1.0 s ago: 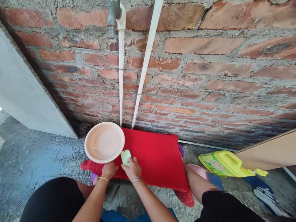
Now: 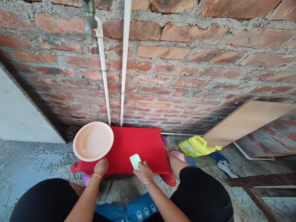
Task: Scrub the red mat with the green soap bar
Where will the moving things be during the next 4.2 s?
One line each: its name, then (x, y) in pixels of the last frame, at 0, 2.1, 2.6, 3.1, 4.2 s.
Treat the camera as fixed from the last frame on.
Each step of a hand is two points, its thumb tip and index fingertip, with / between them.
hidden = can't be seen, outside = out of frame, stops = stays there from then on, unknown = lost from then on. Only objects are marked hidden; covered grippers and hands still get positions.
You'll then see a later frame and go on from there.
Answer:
pale green soap bar: (136, 162) (132, 154) (136, 151) (140, 149) (148, 146)
left hand: (106, 163)/(106, 163) (107, 162)/(107, 163) (109, 162)/(109, 164) (105, 162)/(103, 163) (110, 163)/(102, 157)
right hand: (135, 170)/(137, 167) (133, 159)/(136, 155) unknown

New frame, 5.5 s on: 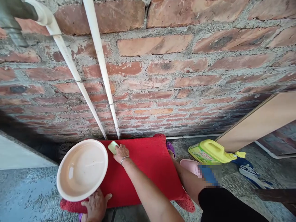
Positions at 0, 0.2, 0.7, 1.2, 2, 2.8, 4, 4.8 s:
pale green soap bar: (114, 148) (138, 142) (172, 149) (175, 157) (120, 154) (181, 167) (163, 177) (153, 183)
left hand: (105, 194)/(96, 188) (105, 193)/(96, 188) (105, 193)/(95, 186) (106, 193)/(97, 186) (105, 193)/(96, 187) (105, 193)/(96, 184) (104, 197)/(95, 185) (102, 201)/(96, 186)
right hand: (115, 157)/(115, 148) (138, 149)/(140, 143) (171, 150)/(172, 151) (172, 157)/(173, 158) (119, 162)/(121, 155) (179, 169)/(180, 167) (152, 189)/(154, 181) (151, 199)/(154, 187)

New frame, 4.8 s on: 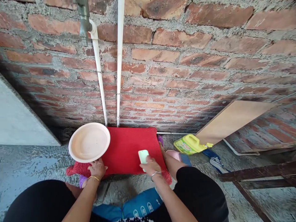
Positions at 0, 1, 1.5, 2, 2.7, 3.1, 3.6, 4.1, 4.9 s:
pale green soap bar: (144, 157) (115, 166) (142, 157) (157, 155) (142, 149) (112, 154) (134, 153) (156, 159) (155, 158)
left hand: (104, 167)/(99, 157) (97, 167)/(97, 166) (108, 170)/(103, 164) (105, 172)/(101, 167) (100, 166)/(96, 166) (104, 167)/(97, 165) stops
right hand: (142, 166)/(145, 160) (120, 170)/(122, 166) (144, 164)/(147, 157) (158, 161)/(160, 157) (141, 155)/(144, 151) (115, 162)/(115, 156) (135, 160)/(138, 157) (157, 165)/(159, 161) unknown

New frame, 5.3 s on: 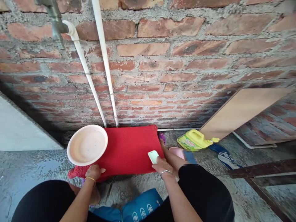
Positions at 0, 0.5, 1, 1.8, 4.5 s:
pale green soap bar: (154, 157) (114, 146) (118, 140) (124, 131) (112, 143)
right hand: (153, 165)/(154, 160) (117, 151)/(119, 147) unknown

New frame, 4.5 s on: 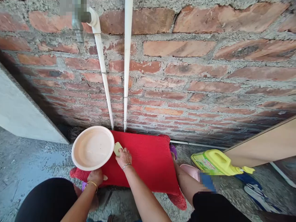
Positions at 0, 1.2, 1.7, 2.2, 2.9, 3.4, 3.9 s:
pale green soap bar: (118, 149) (155, 158) (127, 164) (176, 172) (142, 173) (130, 179) (170, 182)
right hand: (118, 157)/(120, 151) (152, 163)/(155, 161) (153, 165)/(155, 163) (165, 174)/(168, 173) (141, 183)/(145, 178) (133, 188)/(137, 183) (163, 186)/(168, 183)

